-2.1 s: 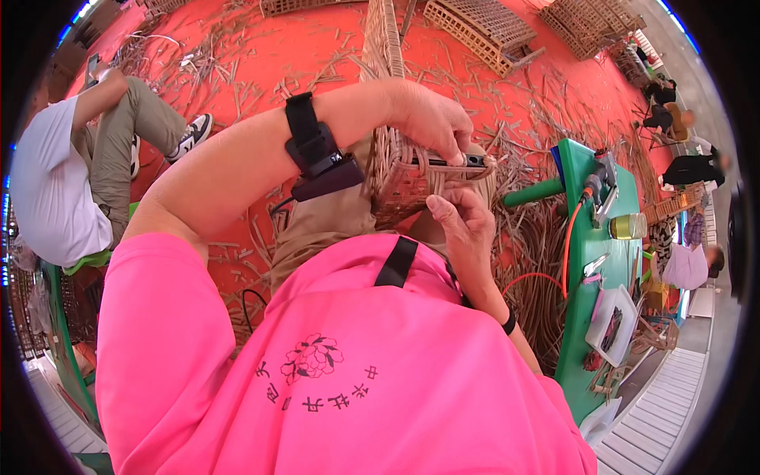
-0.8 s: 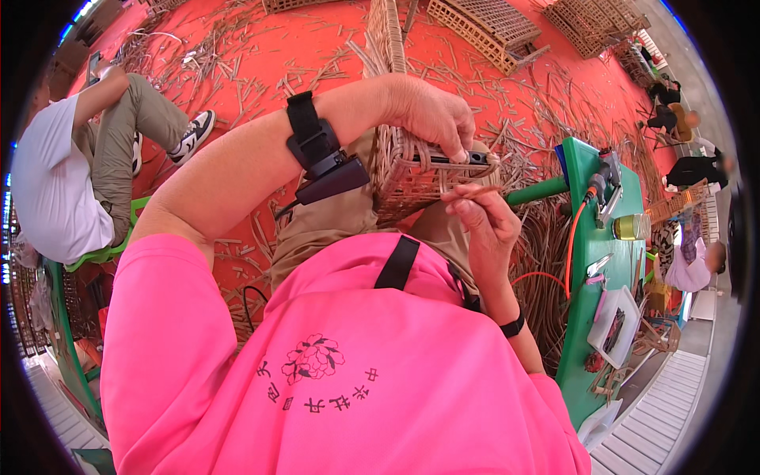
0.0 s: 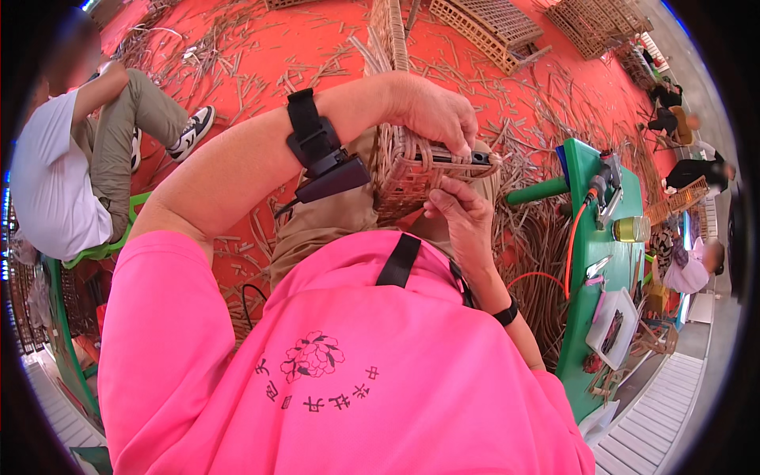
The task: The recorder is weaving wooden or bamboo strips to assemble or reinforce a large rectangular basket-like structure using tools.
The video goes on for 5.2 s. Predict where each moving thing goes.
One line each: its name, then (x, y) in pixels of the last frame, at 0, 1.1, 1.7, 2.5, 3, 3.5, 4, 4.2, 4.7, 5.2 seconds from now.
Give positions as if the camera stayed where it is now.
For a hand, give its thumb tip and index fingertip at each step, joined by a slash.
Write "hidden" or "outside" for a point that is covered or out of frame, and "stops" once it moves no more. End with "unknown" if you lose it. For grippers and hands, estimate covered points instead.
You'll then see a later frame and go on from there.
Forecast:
woven wicker basket frame: (401, 154) (400, 143) (417, 161) (416, 163) (416, 161) (416, 64) (415, 177) (414, 175) (405, 153) (400, 156)
flat brown weaving strip: (437, 180) (468, 135) (459, 114) (460, 115) (439, 134) hidden hidden hidden (431, 171) (430, 173)
left hand: (463, 160)/(461, 157) (510, 105)/(475, 149) (470, 120)/(464, 128) (470, 114)/(461, 121) (446, 117)/(430, 103) (460, 138)/(456, 121) (454, 154)/(452, 139) (462, 157)/(453, 143) stops
right hand: (434, 192)/(433, 181) (491, 107)/(501, 105) (469, 139)/(457, 115) (454, 185)/(453, 155) (447, 177)/(455, 146) (447, 177)/(449, 147) (476, 154)/(489, 133) (460, 195)/(464, 181) (436, 169)/(417, 178) (436, 184)/(430, 191)

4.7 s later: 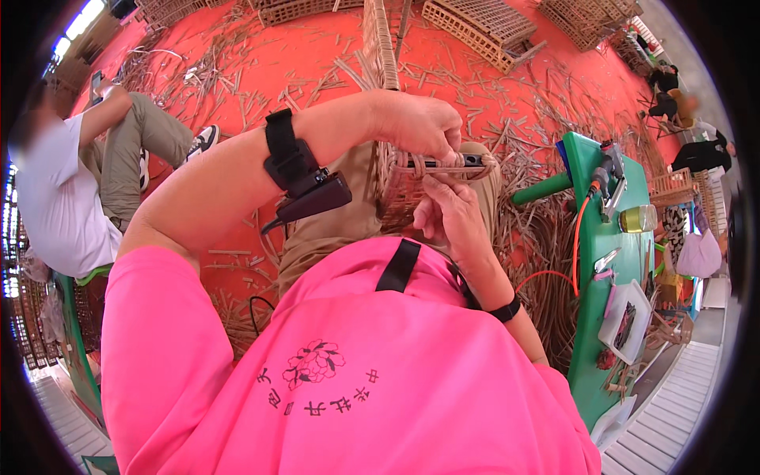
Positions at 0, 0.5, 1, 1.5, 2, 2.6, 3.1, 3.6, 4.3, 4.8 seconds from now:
woven wicker basket frame: (398, 160) (394, 164) (394, 163) (393, 161) (390, 159) (387, 160) (392, 118) (397, 78) (403, 50) (403, 45)
flat brown weaving strip: (425, 176) (425, 178) (433, 187) (450, 171) (429, 172) (429, 171) (428, 172) hidden hidden hidden
right hand: (430, 174)/(413, 183) (431, 188)/(426, 195) (437, 212)/(441, 187) (442, 194)/(441, 178) (426, 189)/(430, 189) (430, 182)/(435, 183) (426, 185)/(434, 183) (419, 185)/(417, 181) (419, 175)/(434, 163) (415, 174)/(426, 154)

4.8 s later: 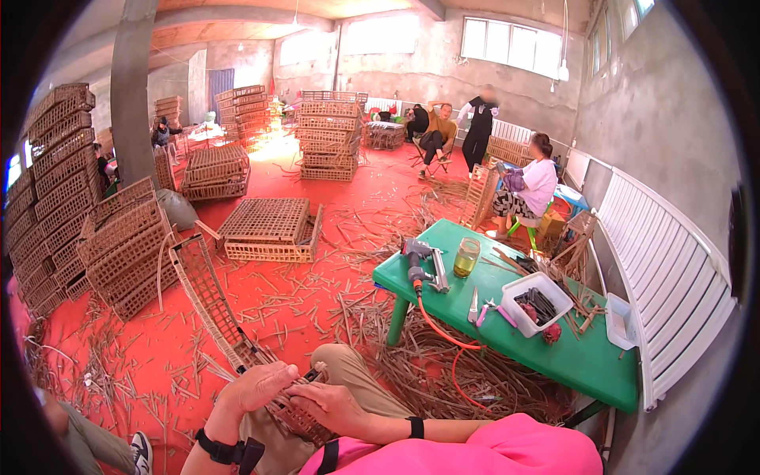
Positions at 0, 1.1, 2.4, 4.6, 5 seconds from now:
woven wicker basket frame: (228, 330) (229, 331) (230, 327) (242, 298) (245, 299)
right hand: (295, 403)/(291, 387) (294, 402)/(288, 388) (288, 398)/(285, 390) (290, 372)/(290, 368) (321, 338)/(319, 323)

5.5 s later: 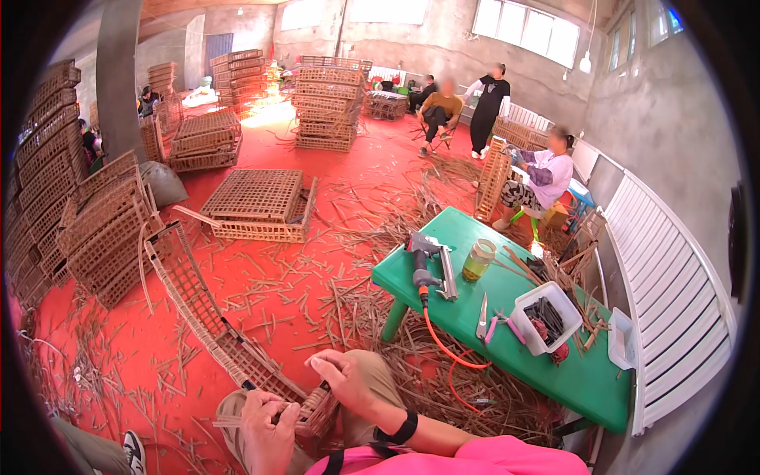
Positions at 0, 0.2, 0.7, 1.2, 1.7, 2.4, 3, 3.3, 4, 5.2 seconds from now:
woven wicker basket frame: (220, 335) (214, 340) (227, 353) (218, 342) (215, 341) (216, 342) (248, 348) (273, 365) (248, 359) (247, 391)
grey pneumatic staple gun: (427, 261) (427, 261) (427, 261) (427, 261) (427, 261) (427, 261) (427, 261) (427, 261) (425, 249) (392, 347)
left hand: (299, 410)/(289, 414) (310, 410)/(301, 412) (311, 414)/(307, 414) (312, 410)/(309, 413) (311, 405)/(304, 407) (308, 406)/(301, 405) (301, 408)/(297, 412) (299, 408)/(296, 410) (307, 412)/(301, 417) (309, 401)/(302, 408)
right hand: (315, 362)/(309, 364) (320, 354)/(313, 354) (328, 357)/(320, 360) (327, 353)/(319, 355) (320, 353)/(322, 334) outside/(682, 314) (450, 295)/(455, 285) (503, 293)/(510, 286) (413, 265)/(430, 256) (426, 384)/(415, 355)

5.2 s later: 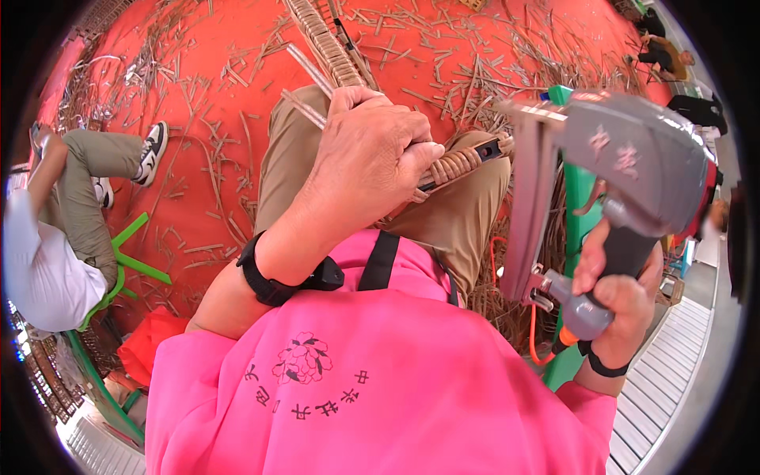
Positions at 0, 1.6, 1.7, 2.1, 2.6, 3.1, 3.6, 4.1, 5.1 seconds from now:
woven wicker basket frame: (350, 83) (316, 27) (310, 9) outside outside (396, 24) (403, 41) outside outside
grey pneumatic staple gun: (606, 190) (538, 189) (534, 194) (549, 226) (645, 194) (604, 146) stops
pink-handled shears: (600, 255) (600, 255) (600, 255) (600, 255) (600, 255) (600, 255) (600, 255) (595, 253) (694, 237)
left hand: (433, 150)/(413, 152) (425, 154)/(412, 157) (420, 153)/(409, 156) (416, 159)/(402, 159) (434, 188)/(437, 155) (408, 180)/(414, 153) (402, 175)/(399, 148) (410, 178)/(411, 155) (518, 218)/(524, 97)
right hand: (607, 274)/(603, 221) (541, 297)/(550, 249) (533, 290)/(546, 243) (513, 316)/(529, 235) (628, 219)/(640, 170) (584, 141)/(606, 146) (588, 194)/(606, 198) (583, 245)/(598, 248) (582, 305)/(542, 125)

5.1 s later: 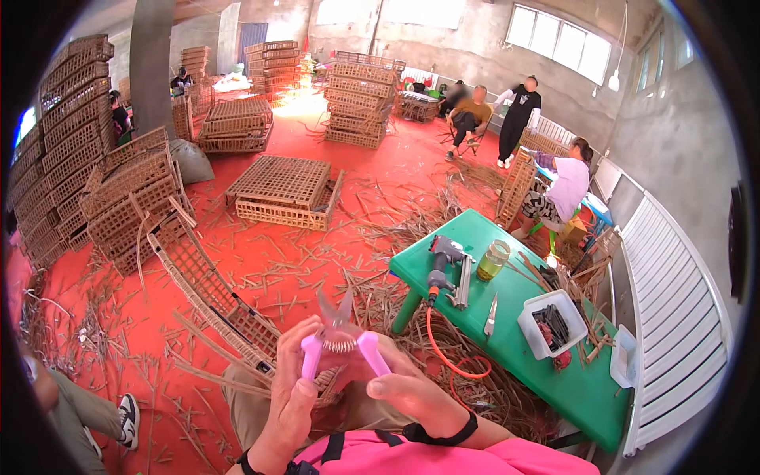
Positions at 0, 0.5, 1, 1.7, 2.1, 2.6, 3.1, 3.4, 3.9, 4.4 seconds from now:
woven wicker basket frame: (232, 315) (232, 315) (232, 315) (226, 313) (220, 315) (214, 314) (209, 325) (211, 331) (214, 329) (214, 385)
pink-handled shears: (340, 341) (353, 337) (348, 340) (392, 297) (337, 272) (312, 306) (296, 334) (300, 324) (327, 315) (318, 359)
left hand: (306, 377)/(318, 327) (360, 365)/(323, 319) (343, 362)/(316, 332) (321, 379)/(286, 350) (346, 401)/(292, 349) (325, 399)/(293, 351) (308, 417)/(284, 366) (312, 424)/(282, 371) (293, 406)/(267, 376) (287, 400)/(282, 399)
right hand: (373, 386)/(330, 333) (353, 380)/(330, 347) (345, 374)/(325, 350) (382, 330)/(380, 296) (327, 300)/(347, 265) (308, 337)/(319, 301) (302, 367)/(299, 339) (301, 353)/(307, 323) (338, 349)/(333, 293) (370, 369)/(330, 331)

